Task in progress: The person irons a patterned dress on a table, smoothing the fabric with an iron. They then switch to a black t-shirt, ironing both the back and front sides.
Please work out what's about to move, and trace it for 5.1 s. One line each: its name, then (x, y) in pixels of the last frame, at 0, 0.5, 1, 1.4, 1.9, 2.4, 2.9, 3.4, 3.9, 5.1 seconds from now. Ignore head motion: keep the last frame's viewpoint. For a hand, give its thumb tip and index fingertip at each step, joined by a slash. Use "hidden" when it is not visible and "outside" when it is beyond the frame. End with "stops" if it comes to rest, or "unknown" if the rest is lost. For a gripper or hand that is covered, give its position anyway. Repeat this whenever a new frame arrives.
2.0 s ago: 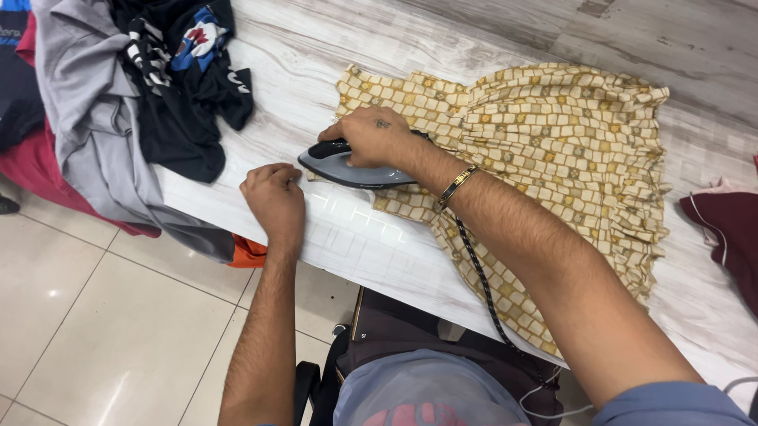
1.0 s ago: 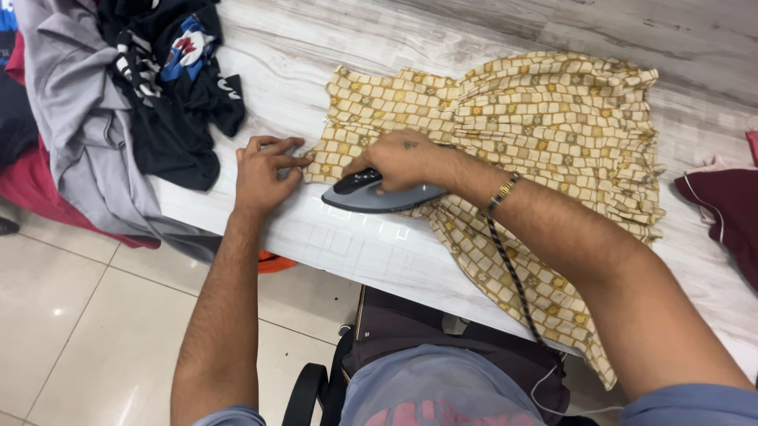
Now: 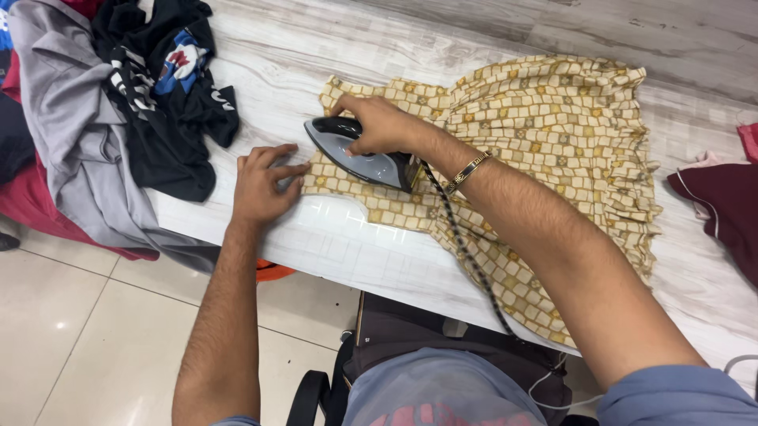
grey and black iron: (361, 155) (401, 171) (465, 181) (453, 217) (440, 237) (437, 133) (433, 112) (397, 124) (365, 116) (440, 153)
left hand: (303, 184)/(307, 169) (311, 190)/(303, 170) (311, 187)/(302, 166) (310, 185)/(302, 165) (329, 160)/(320, 144) (377, 165)/(330, 136) (382, 166)/(333, 137) (372, 170)/(343, 146) (370, 166)/(345, 146) (404, 147)/(390, 113)
right hand: (351, 156)/(336, 114) (406, 174)/(388, 135) (466, 182)/(452, 143) (471, 224)/(441, 190) (460, 248)/(429, 214) (452, 138)/(422, 102) (428, 119)/(422, 81) (400, 136)/(378, 93) (367, 124)/(344, 83) (432, 147)/(436, 93)

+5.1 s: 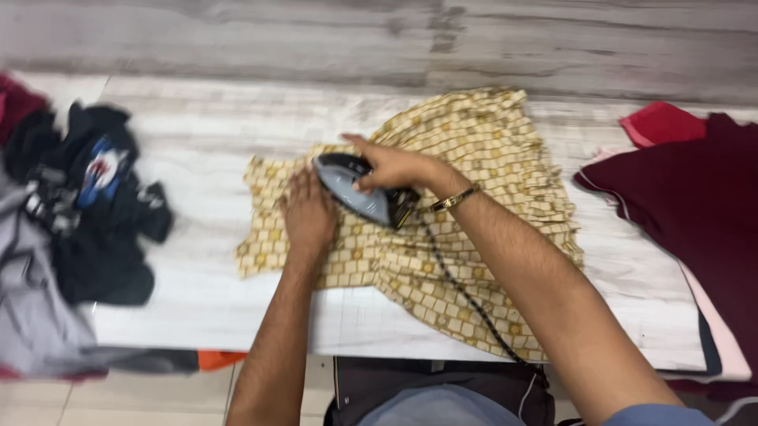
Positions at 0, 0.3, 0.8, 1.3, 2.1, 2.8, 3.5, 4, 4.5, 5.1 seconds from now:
grey and black iron: (360, 189) (375, 173) (432, 152) (404, 163) (501, 132) (503, 125) (396, 178) (525, 141) (418, 198) (522, 162)
left hand: (328, 191)/(308, 163) (328, 194)/(307, 163) (327, 190)/(303, 162) (370, 161)/(354, 133) (384, 163)/(374, 132) (381, 167)/(368, 134) (358, 162)/(360, 144) stops
right hand: (351, 186)/(343, 138) (383, 169)/(369, 136) (440, 143)/(435, 113) (415, 153)/(401, 119) (514, 123)/(511, 87) (513, 118)/(511, 84) (408, 163)/(391, 138) (541, 137)/(540, 96) (434, 192)/(409, 163) (530, 160)/(531, 124)

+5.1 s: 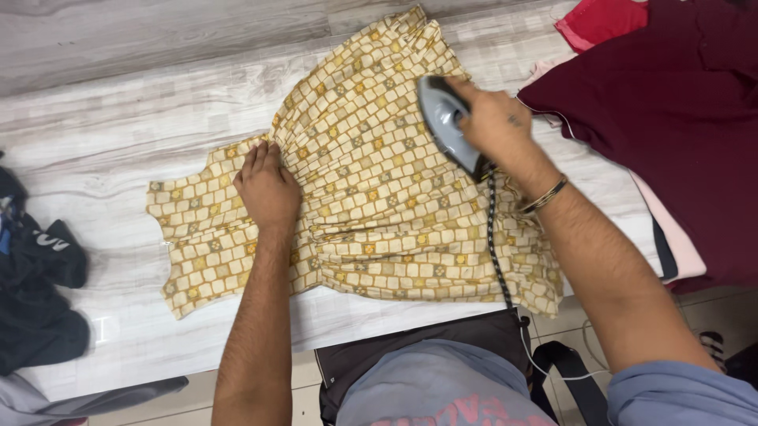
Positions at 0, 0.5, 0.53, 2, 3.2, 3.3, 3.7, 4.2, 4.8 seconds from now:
grey and black iron: (450, 127) (376, 213) (364, 226) (451, 196) (477, 198) (432, 221) (452, 251) (541, 263) (382, 291)
left hand: (279, 169)/(274, 145) (286, 179)/(276, 155) (288, 182)/(278, 157) (320, 206)/(308, 181) (325, 203)/(310, 177) (324, 203)/(311, 177) (325, 203)/(313, 179) (310, 226)/(301, 201) (318, 272)/(301, 241)
right hand: (458, 123)/(452, 82) (379, 204)/(364, 166) (368, 216)/(354, 178) (451, 191)/(458, 152) (476, 194)/(486, 152) (436, 220)/(439, 174) (458, 256)/(463, 214) (543, 259)/(563, 215) (392, 307)/(382, 263)

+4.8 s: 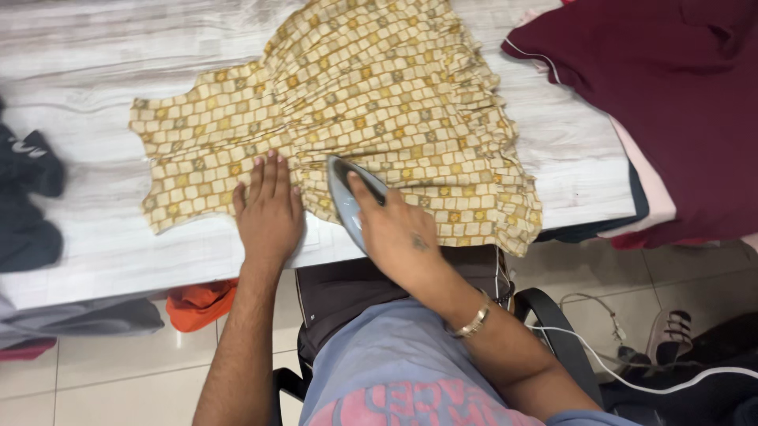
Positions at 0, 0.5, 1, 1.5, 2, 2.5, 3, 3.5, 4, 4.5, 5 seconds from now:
grey and black iron: (354, 201) (549, 226) (525, 206) (504, 185) (520, 156) (482, 95) (510, 121) (430, 71) (491, 74) (437, 53) (452, 34)
left hand: (294, 188)/(280, 156) (297, 179)/(284, 148) (396, 156)/(376, 118) (398, 157)/(378, 120) (402, 154)/(382, 117) (430, 134)/(413, 96) (430, 133)/(412, 96) (404, 83)/(386, 49) (410, 89)/(399, 58) (403, 92)/(385, 59) (403, 89)/(377, 55)
right hand: (363, 217)/(357, 173) (557, 221)/(581, 183) (533, 207)/(550, 165) (514, 198)/(523, 156) (528, 164)/(531, 125) (498, 97)/(492, 55) (518, 120)/(525, 79) (437, 70)/(435, 26) (501, 70)/(514, 28) (448, 52)/(447, 7) (464, 31)/outside

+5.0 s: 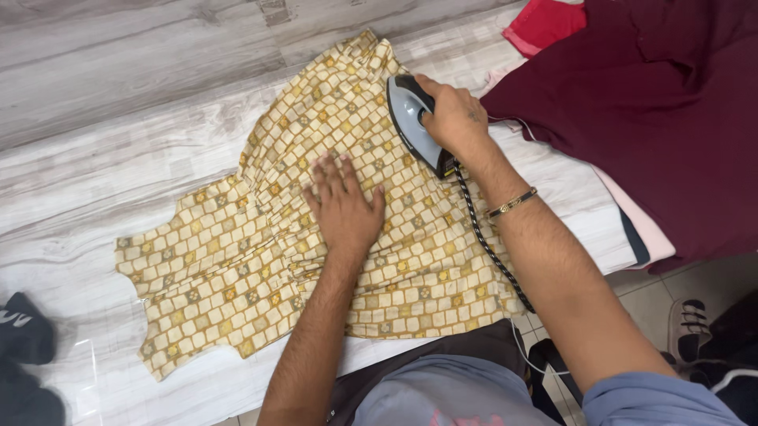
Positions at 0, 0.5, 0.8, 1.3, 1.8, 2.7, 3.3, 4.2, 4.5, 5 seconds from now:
grey and black iron: (417, 124) (439, 169) (428, 169) (410, 138) (379, 135) (379, 102) (453, 70) (551, 187) (543, 179) (556, 195)
left hand: (380, 187)/(345, 158) (380, 206)/(345, 175) (379, 216)/(345, 186) (375, 218)/(342, 187) (339, 179)/(305, 155) (336, 181)/(301, 160) (332, 179)/(298, 158) (258, 227)/(229, 208) (184, 301)/(147, 294) (181, 364)/(121, 373)
right hand: (428, 120)/(418, 76) (449, 165)/(445, 120) (437, 167)/(428, 123) (418, 135)/(411, 94) (388, 130)/(372, 91) (392, 95)/(369, 59) (459, 67)/(470, 54) (512, 226)/(539, 204) (507, 216)/(530, 201) (545, 255)/(575, 243)

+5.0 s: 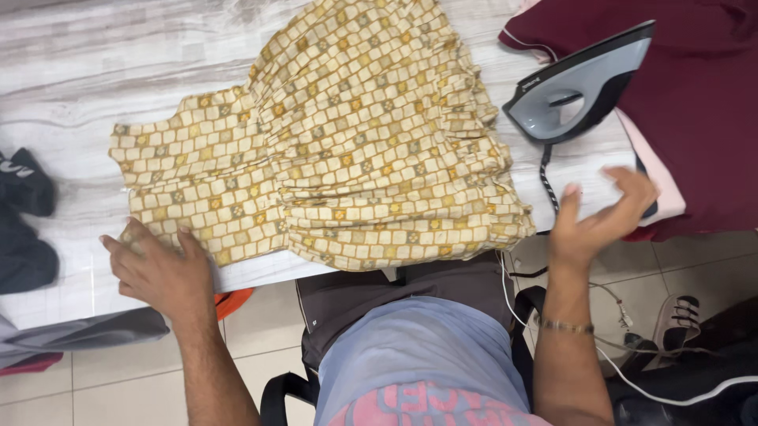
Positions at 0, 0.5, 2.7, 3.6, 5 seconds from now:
yellow patterned dress: (332, 154) (337, 142) outside (739, 32) (739, 32)
black t-shirt with shark print: (21, 222) (21, 222) (21, 222) (21, 222) (284, 147)
left hand: (186, 232)/(129, 225) (215, 250)/(184, 223) outside (278, 120)/(276, 94) (380, 192)/(349, 129)
right hand: (559, 183)/(594, 173) (421, 246)/(414, 232) unknown

